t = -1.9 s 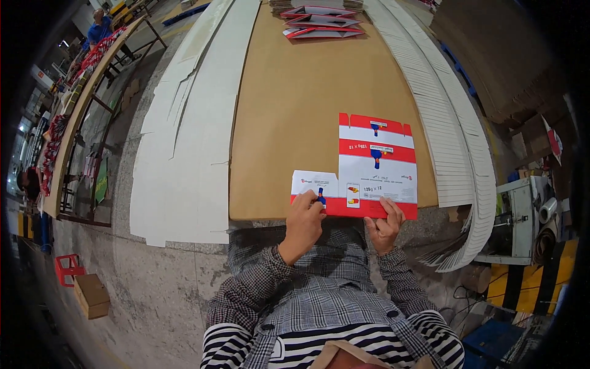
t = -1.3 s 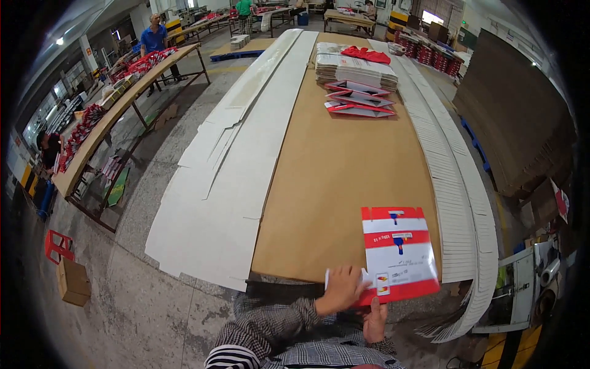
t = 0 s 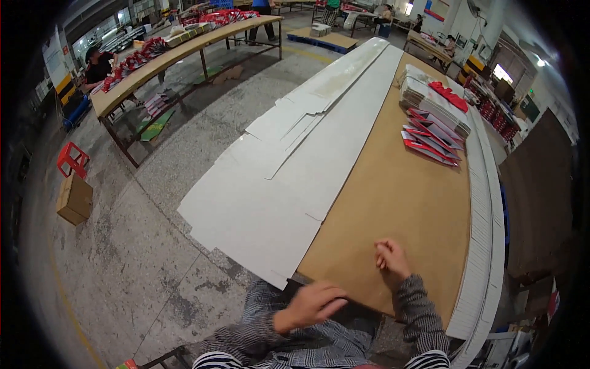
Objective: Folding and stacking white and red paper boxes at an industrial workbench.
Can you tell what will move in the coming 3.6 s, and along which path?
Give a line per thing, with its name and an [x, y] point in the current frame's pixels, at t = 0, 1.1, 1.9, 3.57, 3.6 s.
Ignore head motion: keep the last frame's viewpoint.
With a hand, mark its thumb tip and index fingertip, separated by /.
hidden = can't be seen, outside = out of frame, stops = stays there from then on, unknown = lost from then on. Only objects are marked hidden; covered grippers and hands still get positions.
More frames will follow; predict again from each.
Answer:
red and white paper box: [258, 208] [366, 283] [398, 283] [389, 277] [391, 278]
left hand: [341, 299]/[341, 292] [353, 345]/[354, 339] [366, 289]/[371, 275] [364, 333]/[377, 320] [359, 337]/[375, 325]
right hand: [380, 246]/[375, 246] [375, 329]/[369, 321] [422, 323]/[428, 318] [391, 316]/[401, 311] [390, 318]/[401, 313]

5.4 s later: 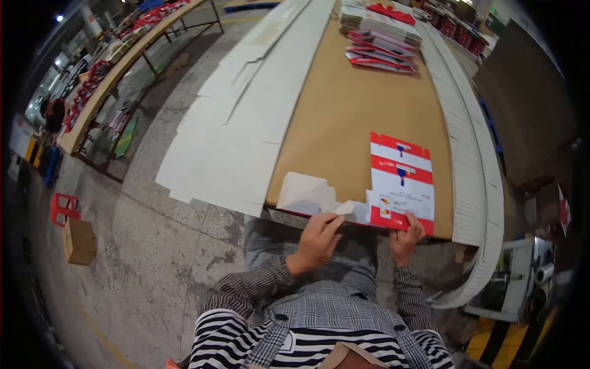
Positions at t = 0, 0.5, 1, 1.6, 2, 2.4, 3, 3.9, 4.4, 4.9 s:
red and white paper box: [387, 192] [392, 195] [398, 189] [397, 191] [395, 186] [406, 183] [379, 70] [375, 65] stops
red and white paper box: hidden hidden hidden hidden hidden hidden [234, 156] [228, 154] [277, 156] [356, 192]
left hand: [341, 236]/[340, 217] [325, 209]/[320, 208] [349, 221]/[350, 211] [354, 218]/[355, 207] [368, 187]/[354, 188] [371, 218]/[367, 216] [331, 200]/[323, 196] [181, 190]/[183, 196] [307, 214]/[300, 206] [341, 232]/[352, 213]
right hand: [391, 228]/[397, 224] [392, 234]/[396, 233] [389, 228]/[395, 234] [385, 235]/[393, 241] [385, 237]/[392, 241] [380, 232]/[385, 224] [382, 69]/[387, 77] [358, 194]/[354, 195] [290, 236]/[289, 202] [419, 246]/[416, 237]

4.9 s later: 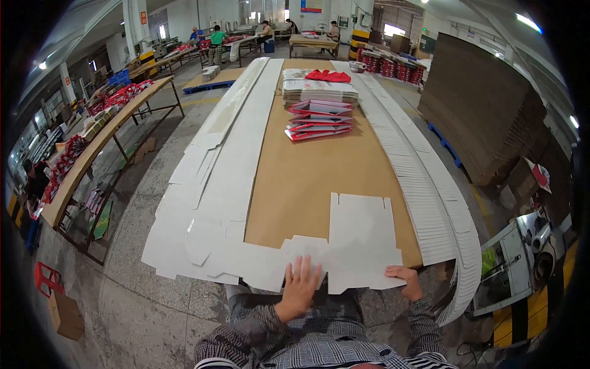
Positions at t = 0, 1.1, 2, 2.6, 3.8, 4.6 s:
red and white paper box: [323, 254] [339, 247] [322, 236] [347, 252] [352, 243] [356, 244]
left hand: [314, 290]/[319, 272] [344, 279]/[347, 269] [347, 290]/[348, 279] [277, 289]/[282, 279] [305, 274]/[302, 266] [289, 269]/[280, 274]
right hand: [393, 282]/[386, 276] [371, 265]/[367, 259] [357, 265]/[354, 255] [395, 275]/[395, 271] [351, 276]/[358, 272] [352, 284]/[359, 281]

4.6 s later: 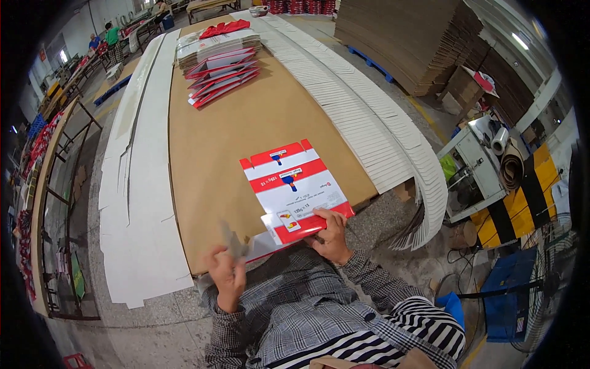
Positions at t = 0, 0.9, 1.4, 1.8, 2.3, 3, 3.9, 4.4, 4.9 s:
red and white paper box: [289, 201] [288, 195] [290, 196] [290, 195] [299, 192] [240, 89] [222, 91] stops
red and white paper box: hidden hidden hidden hidden hidden [147, 250] [147, 250] [145, 246] [261, 203]
left hand: [231, 252]/[226, 260] [257, 244]/[253, 237] [266, 243]/[259, 237] [268, 204]/[258, 208] [275, 227]/[276, 230] [223, 237]/[210, 228] [128, 304]/[130, 312] [118, 293]/[123, 297] [298, 287]/[293, 281]
right hand: [307, 240]/[314, 233] [305, 233]/[318, 234] [306, 237]/[318, 237] [308, 233]/[319, 234] [302, 241]/[307, 228] [240, 85]/[245, 89] [270, 222]/[267, 224] [265, 222]/[263, 221] [311, 257]/[292, 250]

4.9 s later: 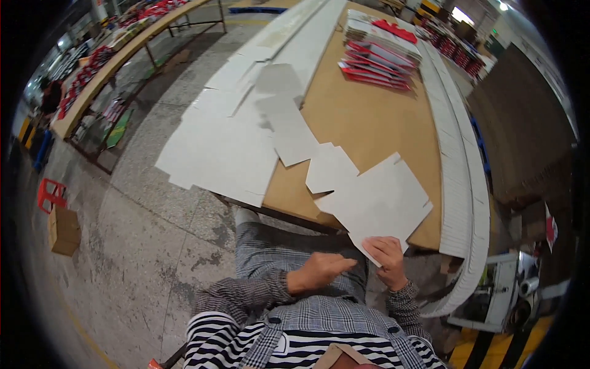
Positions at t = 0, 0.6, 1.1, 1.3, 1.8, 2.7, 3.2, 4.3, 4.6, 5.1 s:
red and white paper box: [355, 189] [374, 193] [376, 177] [379, 167] [346, 216] [366, 207] [363, 209] [379, 210] [383, 210] [391, 205]
left hand: [343, 275]/[343, 268] [355, 233]/[367, 201] [352, 261]/[361, 246] [349, 258]/[357, 243] [345, 276]/[356, 267] [355, 212]/[356, 203] [358, 242]/[375, 227] [301, 226]/[316, 210] [301, 213]/[308, 206] [329, 223]/[328, 216]
right hand: [374, 259]/[367, 243] [416, 259]/[413, 246] [419, 253]/[421, 241] [408, 239]/[408, 228] [416, 257]/[410, 247] [416, 230]/[423, 223] [392, 232]/[390, 226] [413, 247]/[413, 241] [396, 251]/[383, 241] [391, 237]/[401, 219]

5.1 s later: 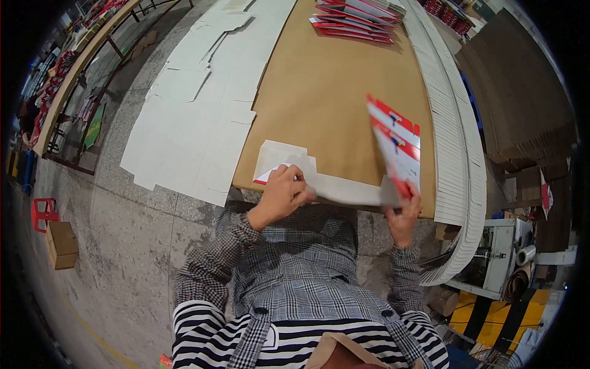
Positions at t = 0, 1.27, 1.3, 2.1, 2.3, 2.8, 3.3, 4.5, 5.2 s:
red and white paper box: [378, 171] [390, 166] [392, 163] [396, 162] [395, 169] [393, 168] [371, 133] [343, 23] [346, 18]
left hand: [308, 198]/[306, 189] [330, 208]/[322, 202] [330, 209]/[322, 202] [329, 201]/[329, 192] [333, 195]/[332, 183] [348, 156]/[337, 157] [292, 171]/[292, 171] [298, 192]/[294, 190] [201, 171]/[190, 167]
right hand: [379, 208]/[389, 187] [377, 211]/[379, 212] [377, 209]/[379, 212] [363, 213]/[371, 219] [364, 213]/[372, 219] [345, 237]/[347, 234] [416, 188]/[401, 168] [337, 23]/[342, 8] [333, 157]/[331, 157]

